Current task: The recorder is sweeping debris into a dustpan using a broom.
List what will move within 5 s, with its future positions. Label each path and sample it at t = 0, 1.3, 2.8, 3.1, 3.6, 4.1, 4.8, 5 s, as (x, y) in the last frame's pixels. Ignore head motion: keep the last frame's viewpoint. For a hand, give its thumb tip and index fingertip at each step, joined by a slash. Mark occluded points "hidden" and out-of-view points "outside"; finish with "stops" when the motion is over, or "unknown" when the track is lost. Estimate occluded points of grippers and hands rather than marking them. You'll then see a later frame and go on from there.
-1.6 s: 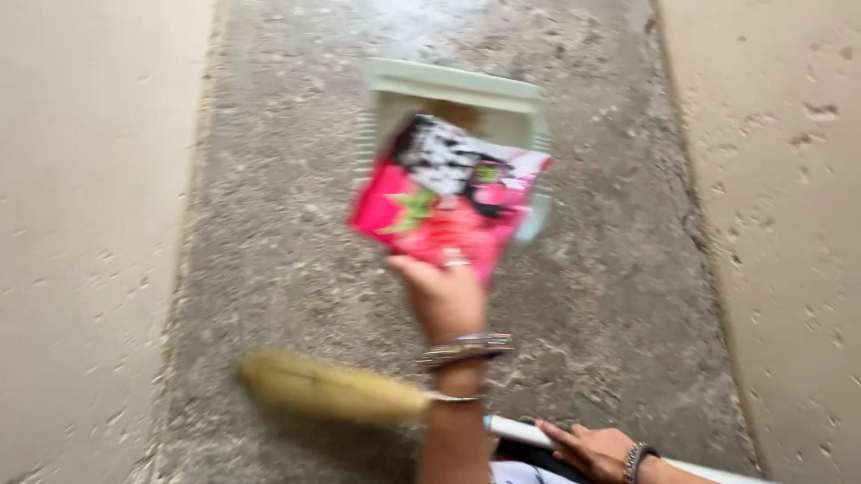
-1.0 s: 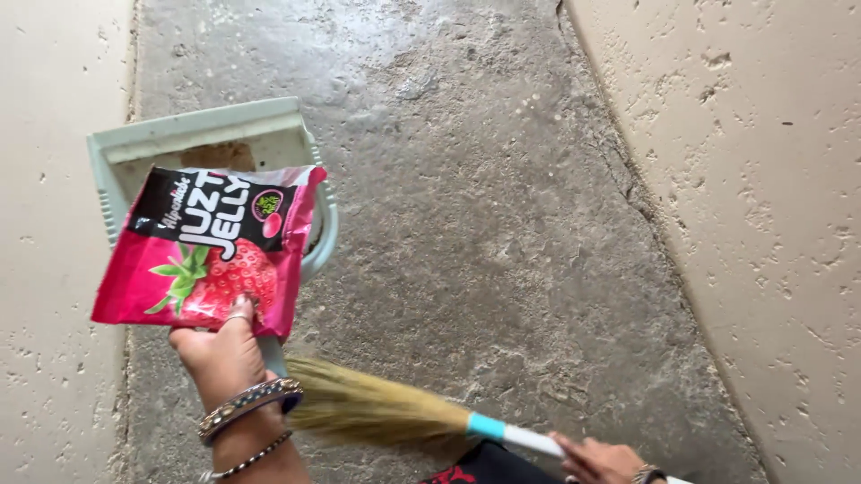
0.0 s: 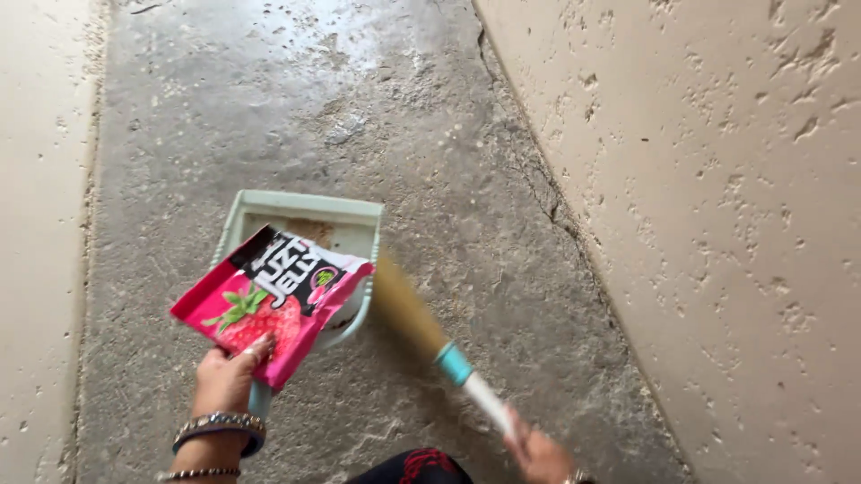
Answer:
grass broom with white and teal handle: (455, 364) (318, 342) (257, 245) (291, 233) (341, 325) (416, 341) (499, 244) (515, 237)
light blue dustpan: (301, 259) (318, 186) (117, 225) (118, 237) (133, 227) (187, 193) (293, 188) (299, 192)
pink Juzt Jelly candy packet: (273, 302) (296, 212) (98, 249) (82, 267) (83, 260) (133, 225) (240, 185) (254, 191)
left hand: (262, 338)/(250, 334) (274, 239)/(255, 240) (93, 270)/(103, 289) (71, 292)/(71, 306) (72, 283)/(61, 301) (128, 251)/(118, 266) (218, 194)/(212, 196) (234, 204)/(232, 206)
right hand: (510, 439)/(513, 405) (391, 362)/(391, 336) (277, 280)/(299, 285) (334, 268)/(348, 264) (407, 350)/(400, 331) (472, 371)/(480, 344) (511, 317)/(530, 310) (510, 300)/(533, 297)

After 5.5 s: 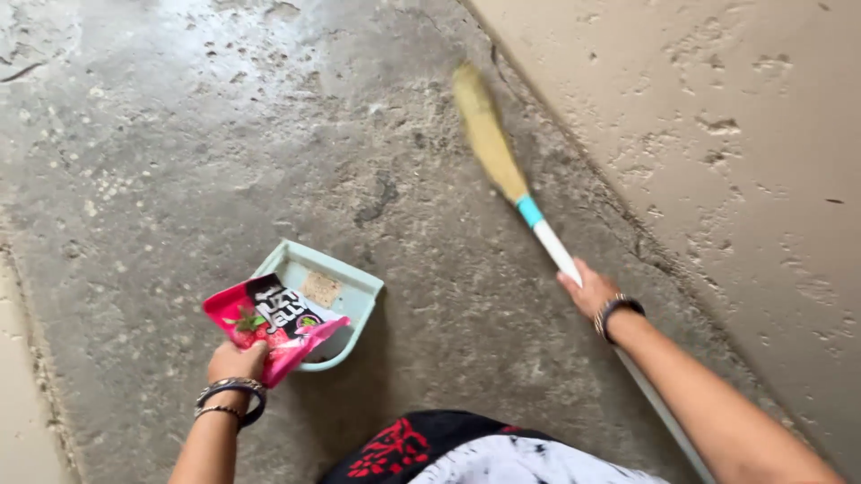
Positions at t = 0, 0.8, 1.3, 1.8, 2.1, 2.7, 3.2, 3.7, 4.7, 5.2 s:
grass broom with white and teal handle: (529, 211) (536, 281) (497, 256) (447, 318) (512, 271) (476, 188) (434, 283) (400, 372) (208, 354) (173, 335)
light blue dustpan: (315, 304) (282, 292) (288, 302) (282, 302) (275, 308) (202, 335) (201, 351) (19, 298) outside outside
pink Juzt Jelly candy packet: (274, 323) (254, 303) (253, 315) (249, 310) (244, 316) (161, 362) (167, 374) outside outside outside
left hand: (264, 341)/(253, 345) (235, 319)/(232, 309) (231, 334)/(226, 324) (233, 332)/(225, 325) (226, 333)/(219, 326) (147, 387)/(140, 382) (151, 398)/(140, 398) (17, 378)/(4, 377) outside outside
right hand: (565, 278)/(576, 262) (553, 366)/(575, 344) (546, 318)/(554, 288) (521, 371)/(521, 335) (553, 356)/(565, 323) (514, 254)/(528, 232) (500, 350)/(500, 312) (482, 376)/(477, 363) (289, 344)/(308, 324) (254, 327)/(266, 301)

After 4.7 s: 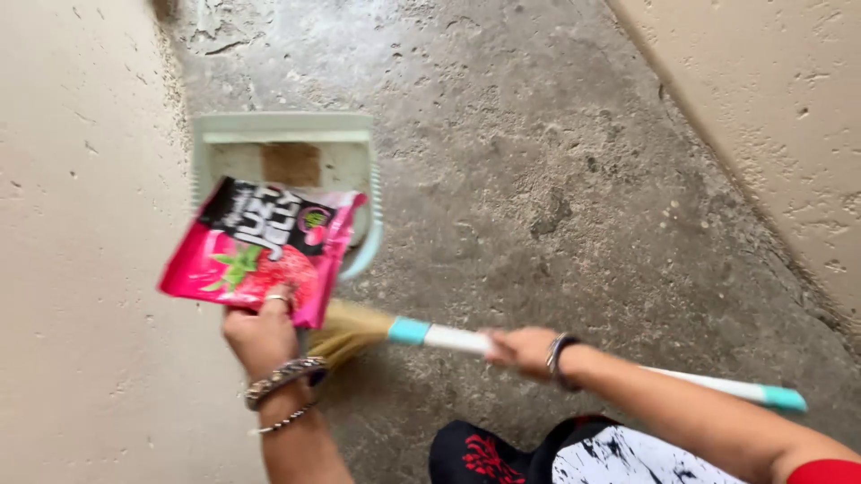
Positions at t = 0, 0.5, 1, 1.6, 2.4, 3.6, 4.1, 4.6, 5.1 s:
grass broom with white and teal handle: (408, 331) (388, 306) (448, 295) (563, 358) (620, 155) (452, 155) (416, 142) (379, 92) (322, 113)
light blue dustpan: (285, 195) (295, 207) (331, 219) (428, 155) (507, 81) (440, 34) (347, 48) (279, 23) (210, 75)
pink Juzt Jelly candy packet: (262, 249) (276, 265) (314, 277) (413, 203) (479, 126) (419, 75) (334, 93) (276, 80) (208, 126)
left hand: (285, 282)/(274, 280) (294, 294)/(281, 293) (333, 306)/(311, 297) (429, 230)/(410, 226) (492, 163)/(478, 158) (419, 104)/(408, 107) (342, 121)/(329, 122) (292, 113)/(275, 114) (233, 156)/(211, 161)
right hand: (498, 333)/(500, 317) (478, 311)/(474, 288) (537, 303)/(529, 283) (654, 353)/(637, 336) (657, 214)/(652, 201) (505, 197)/(504, 178) (450, 169)/(454, 156) (418, 127)/(427, 119) (376, 133)/(373, 117)

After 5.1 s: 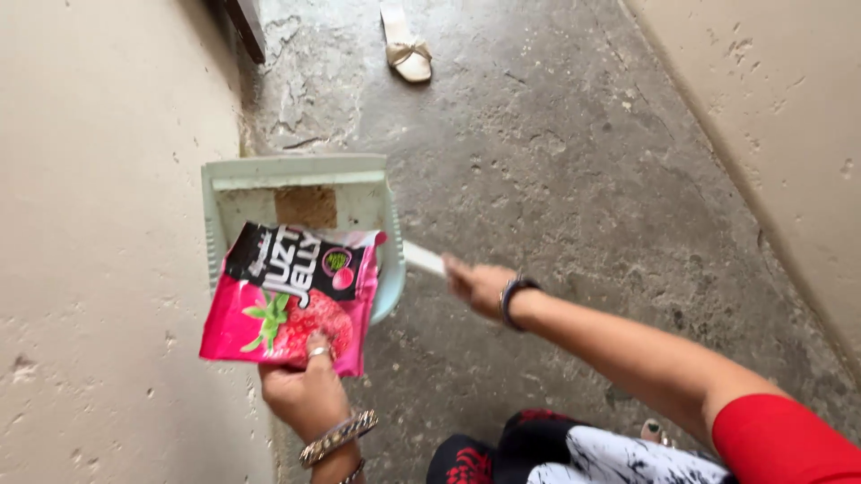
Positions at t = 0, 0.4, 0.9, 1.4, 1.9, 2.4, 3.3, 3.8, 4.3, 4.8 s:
grass broom with white and teal handle: (401, 250) (535, 189) (615, 191) (646, 250) (631, 262) (584, 276) (644, 211) (681, 222) (690, 228) (620, 263)
light blue dustpan: (303, 239) (317, 234) (398, 214) (529, 192) (636, 177) (654, 146) (603, 129) (521, 181) (500, 186) (502, 184)
pink Juzt Jelly candy packet: (293, 296) (311, 293) (380, 263) (494, 225) (590, 196) (610, 164) (556, 141) (492, 182) (473, 187) (478, 182)
left hand: (315, 334)/(291, 335) (335, 324)/(308, 322) (396, 299)/(376, 289) (490, 251)/(475, 246) (580, 218)/(566, 203) (596, 185)/(585, 172) (527, 155)/(524, 145) (475, 188)/(470, 182) (460, 194)/(455, 187) (463, 191)/(454, 181)
right hand: (457, 281)/(453, 256) (571, 258)/(578, 233) (644, 258)/(648, 240) (694, 314)/(691, 293) (690, 317)/(681, 298) (650, 316)/(639, 295) (672, 273)/(684, 258) (719, 278)/(726, 267) (737, 293)/(741, 278) (679, 322)/(678, 300)

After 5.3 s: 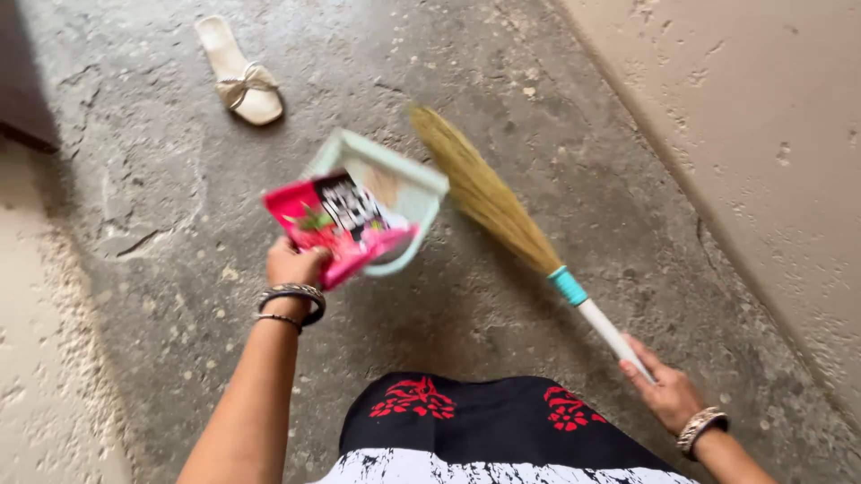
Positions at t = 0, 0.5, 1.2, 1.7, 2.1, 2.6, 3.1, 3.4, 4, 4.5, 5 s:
grass broom with white and teal handle: (568, 286) (510, 261) (565, 197) (647, 272) (621, 259) (629, 362) outside (641, 472) (643, 424) (609, 348) (568, 293)
light blue dustpan: (373, 202) (431, 167) (487, 158) (533, 127) (583, 109) (608, 91) (601, 177) (570, 183) (549, 155) (484, 131) (402, 105)
pink Juzt Jelly candy packet: (338, 226) (369, 212) (420, 216) (463, 172) (516, 140) (544, 93) (549, 165) (523, 174) (501, 156) (449, 139) (376, 117)
left hand: (323, 252)/(313, 242) (338, 257)/(323, 241) (409, 258)/(374, 228) (465, 213)/(440, 189) (514, 173)/(498, 151) (528, 104)/(525, 83) (529, 170)/(532, 150) (510, 185)/(511, 165) (488, 169)/(485, 147) (436, 153)/(424, 136) (370, 131)/(358, 118)
right hand: (623, 367)/(628, 339) (551, 329)/(555, 298) (586, 283)/(595, 253) (692, 351)/(693, 331) (651, 349)/(662, 338) (630, 481)/(652, 468) outside outside outside outside (577, 412)/(600, 391)

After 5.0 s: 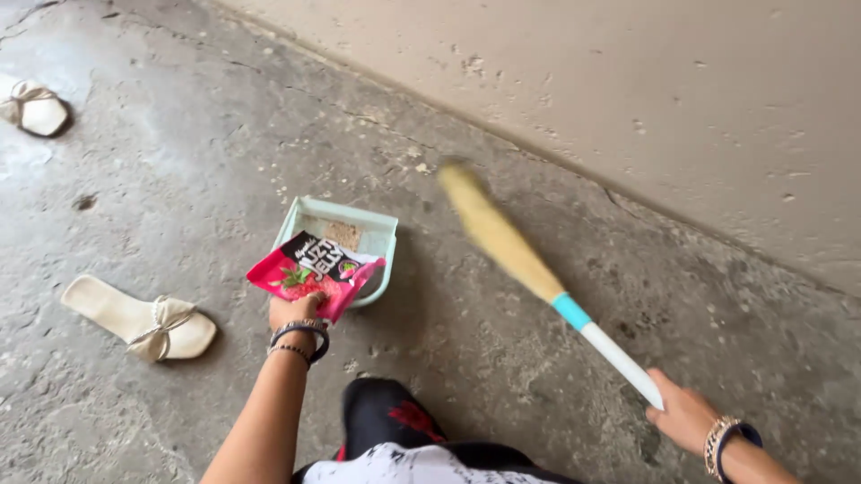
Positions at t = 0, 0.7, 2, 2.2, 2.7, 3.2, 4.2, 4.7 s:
grass broom with white and teal handle: (570, 312) (493, 303) (479, 262) (476, 239) (418, 233) (354, 335) (257, 392) (300, 340)
light blue dustpan: (336, 250) (272, 179) (217, 167) stops
pink Juzt Jelly candy packet: (315, 272) (259, 186) (204, 151) stops
cream sandal with bow: (140, 320) (140, 320) (142, 310) (146, 352) (219, 341) (87, 384) outside outside
left hand: (323, 291)/(302, 286) (275, 220)/(258, 223) (175, 320)/(156, 318) (160, 305)/(147, 322) (236, 310)/(220, 320) (77, 347)/(67, 365) (92, 445)/(80, 462) (175, 478)/outside
right hand: (651, 409)/(652, 377) (582, 356)/(571, 330) (560, 259)/(548, 245) (554, 244)/(542, 229) (500, 240)/(489, 227) (419, 300)/(427, 285) (331, 350)/(344, 329) (376, 319)/(386, 301)

